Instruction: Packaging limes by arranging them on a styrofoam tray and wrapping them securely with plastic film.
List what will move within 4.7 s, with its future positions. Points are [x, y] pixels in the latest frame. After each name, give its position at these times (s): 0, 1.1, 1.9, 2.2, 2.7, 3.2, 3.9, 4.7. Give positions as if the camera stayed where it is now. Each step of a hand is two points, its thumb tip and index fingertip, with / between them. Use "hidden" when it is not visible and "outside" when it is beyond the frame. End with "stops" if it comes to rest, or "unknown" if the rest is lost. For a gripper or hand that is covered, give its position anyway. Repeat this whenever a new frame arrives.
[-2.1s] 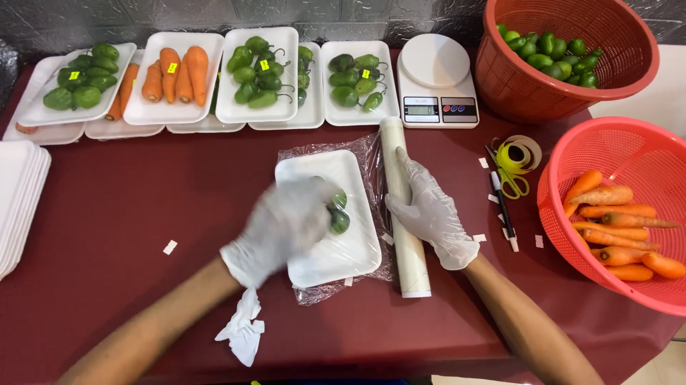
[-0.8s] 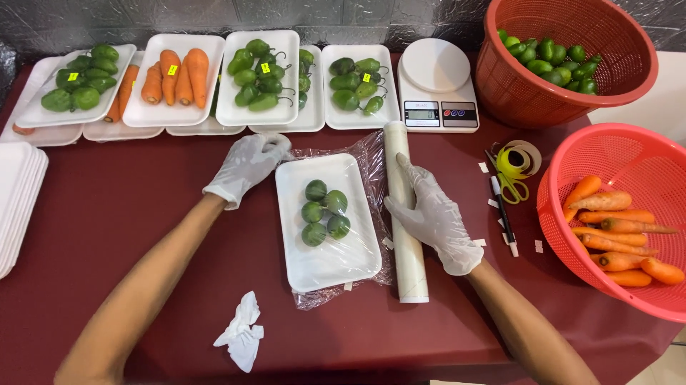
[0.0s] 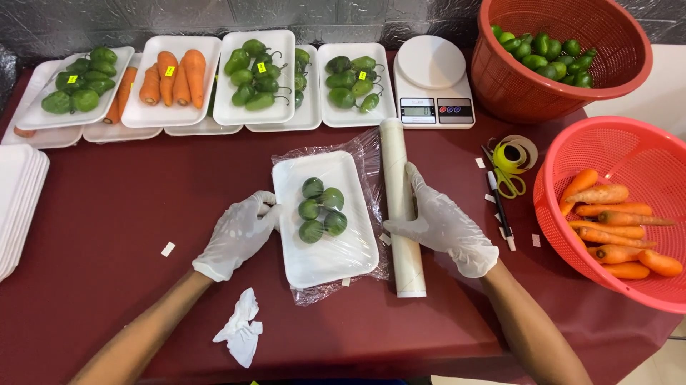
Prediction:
roll of plastic film: [402, 207] [414, 202] [416, 205] [413, 205] [413, 206] [411, 207] [412, 207] [405, 206]
left hand: [279, 206]/[276, 204] [281, 205]/[279, 210] [282, 206]/[279, 211] [282, 206]/[277, 209] [372, 267]/[379, 258] [382, 268]/[378, 257] [369, 198]/[369, 187] [283, 167]/[288, 162]
right hand: [386, 229]/[412, 166] [399, 217]/[422, 164] [395, 229]/[401, 169] [402, 209]/[400, 181] [406, 206]/[400, 184] [399, 211]/[400, 178] [398, 212]/[401, 178] [395, 221]/[404, 172]

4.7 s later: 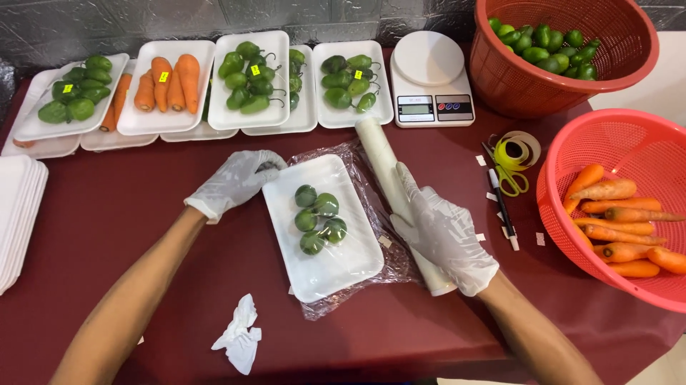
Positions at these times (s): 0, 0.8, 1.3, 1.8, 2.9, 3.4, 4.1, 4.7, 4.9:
white foam tray of limes covered in film: [322, 227] [324, 269] stops
roll of plastic film: [404, 206] [323, 180] [325, 179] [338, 182] [339, 176] [335, 175] stops
green-handled scissors: [504, 171] [504, 171] [504, 171] [504, 171] hidden [498, 176] [455, 190] [439, 190] [431, 188]
black marker with white ends: [504, 209] [504, 209] [504, 209] hidden [470, 200] [422, 248] stops
left hand: [280, 170]/[285, 166] [242, 293]/[246, 293] [278, 198]/[276, 172] [280, 178]/[275, 154] [276, 171]/[270, 157] [270, 170]/[262, 153] [269, 167]/[262, 151] [269, 164]/[264, 156] [268, 165]/[265, 156]
right hand: [394, 222]/[403, 172] [347, 195]/[323, 153] [341, 193]/[327, 154] [447, 174]/[438, 160] [475, 178]/[479, 170] [487, 187]/[493, 180] [467, 197]/[456, 177] [453, 193]/[436, 171] [446, 181]/[427, 173]

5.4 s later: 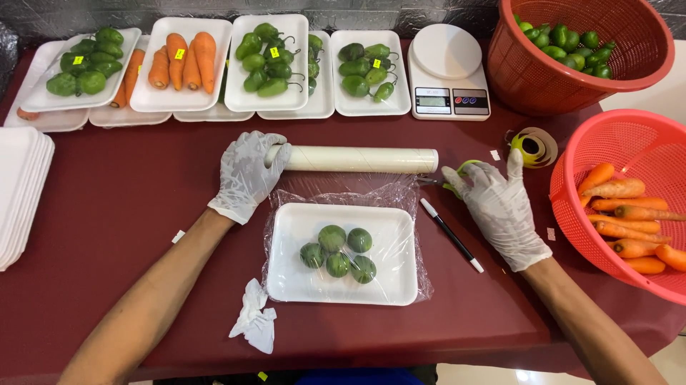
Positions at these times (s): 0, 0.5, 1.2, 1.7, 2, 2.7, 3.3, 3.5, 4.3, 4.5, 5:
green-handled scissors: [448, 182] [438, 177] [428, 174] [415, 174] [435, 171] [417, 174] [412, 174] [407, 172] [400, 171] [394, 171] [388, 174]
right hand: [463, 179]/[444, 167] [455, 168]/[441, 157] [446, 167]/[425, 160] [437, 166]/[412, 159] [459, 169]/[431, 156] [441, 167]/[416, 157] [434, 164]/[412, 160] [428, 167]/[406, 158] [424, 164]/[395, 155] [416, 169]/[388, 159] [412, 171]/[385, 159]

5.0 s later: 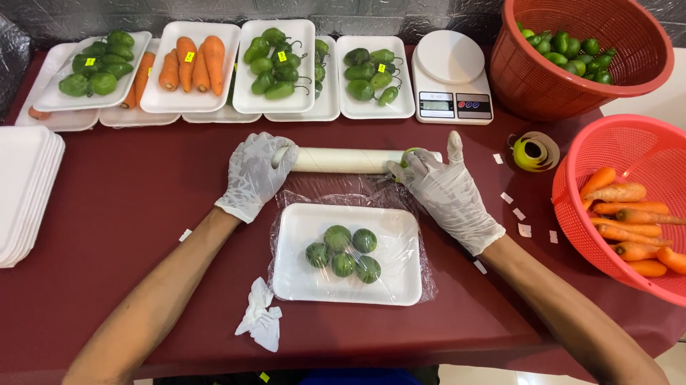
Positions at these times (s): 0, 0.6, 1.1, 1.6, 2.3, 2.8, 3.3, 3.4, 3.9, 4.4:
green-handled scissors: [394, 175] [410, 175] [412, 174] [406, 174] [387, 176] [377, 176] [366, 174] [364, 173] [343, 172] [327, 172]
left hand: [292, 155]/[289, 147] [291, 154]/[288, 148] [292, 154]/[289, 148] [293, 153]/[289, 147] [292, 153]/[289, 147] [293, 152]/[291, 146] [291, 153]/[288, 147] [293, 153]/[290, 147] [293, 149]/[290, 147] [281, 142]/[293, 147]
right hand: [417, 173]/[391, 161] [429, 177]/[406, 165] [433, 193]/[410, 165] [431, 178]/[400, 162] [417, 174]/[387, 165] [407, 171]/[373, 162] [393, 177]/[365, 166] [392, 174]/[365, 164] [371, 175]/[343, 163] [337, 170]/[335, 162]

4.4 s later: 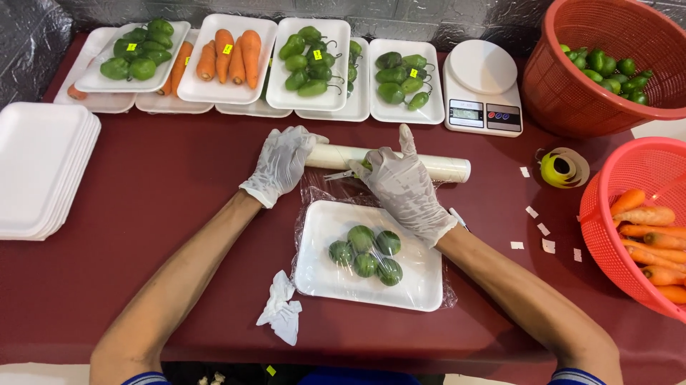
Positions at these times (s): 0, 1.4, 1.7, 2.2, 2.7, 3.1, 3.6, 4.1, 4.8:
green-handled scissors: [356, 171] [315, 168] [312, 168] [309, 166] [307, 166] [313, 168] [309, 166] [321, 166] [315, 165]
left hand: [315, 138]/[324, 144] [314, 139]/[312, 150] [315, 136]/[311, 133] [320, 136]/[317, 152] [318, 138]/[311, 154] [316, 138]/[312, 153] [312, 139]/[313, 147] [313, 128]/[323, 150] [316, 131]/[318, 149]
right hand: [366, 170]/[365, 162] [331, 163]/[314, 157] [320, 161]/[318, 154] [315, 157]/[308, 150] [314, 160]/[308, 153] [319, 160]/[318, 154] [311, 158]/[311, 151] [323, 161]/[332, 156] [316, 160]/[322, 153]

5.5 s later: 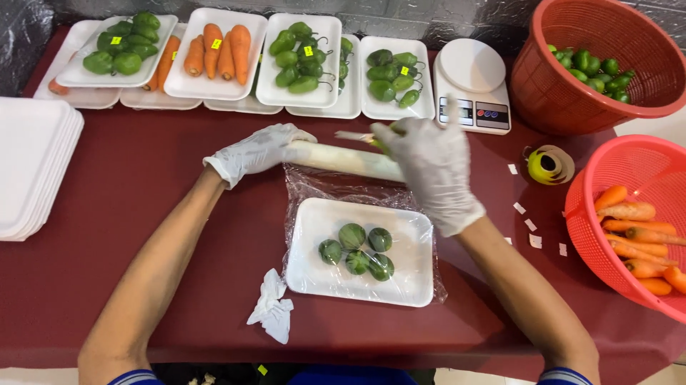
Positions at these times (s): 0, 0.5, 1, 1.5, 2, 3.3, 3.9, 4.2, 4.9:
roll of plastic film: [359, 161] [327, 143] [210, 131] [210, 139] stops
green-handled scissors: [373, 139] [466, 180] [469, 192] [484, 187] stops
left hand: [310, 157]/[313, 145] [277, 137]/[269, 131] [147, 121]/[139, 131] [163, 111]/[160, 103] [335, 193]/[329, 188] [334, 193]/[335, 180] [384, 210]/[383, 194] [386, 200]/[382, 196] [376, 204]/[392, 182]
right hand: [389, 147]/[380, 129] [469, 200]/[466, 170] [480, 207]/[470, 184] [421, 187]/[425, 173] [418, 203]/[419, 192] [423, 205]/[422, 197] [408, 214]/[407, 204] [407, 210]/[400, 198] [396, 208]/[394, 199]

